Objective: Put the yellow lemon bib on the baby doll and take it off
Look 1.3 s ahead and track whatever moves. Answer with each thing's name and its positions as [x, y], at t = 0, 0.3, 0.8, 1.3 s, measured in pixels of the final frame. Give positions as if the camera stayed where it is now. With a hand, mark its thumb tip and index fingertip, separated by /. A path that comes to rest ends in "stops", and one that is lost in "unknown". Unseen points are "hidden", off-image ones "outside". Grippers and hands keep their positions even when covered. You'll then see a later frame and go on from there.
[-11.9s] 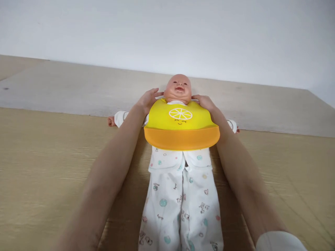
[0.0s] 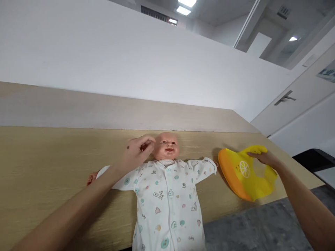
baby doll in white patterned pajamas: [167, 195] [167, 195] [167, 195] [168, 187]
left hand: [153, 145]/[154, 147] [148, 142]/[149, 143] [146, 147]/[146, 142] [155, 158]/[158, 149]
right hand: [247, 153]/[254, 157] [254, 153]/[260, 153] [216, 140]/[214, 140] [171, 159]/[168, 147]

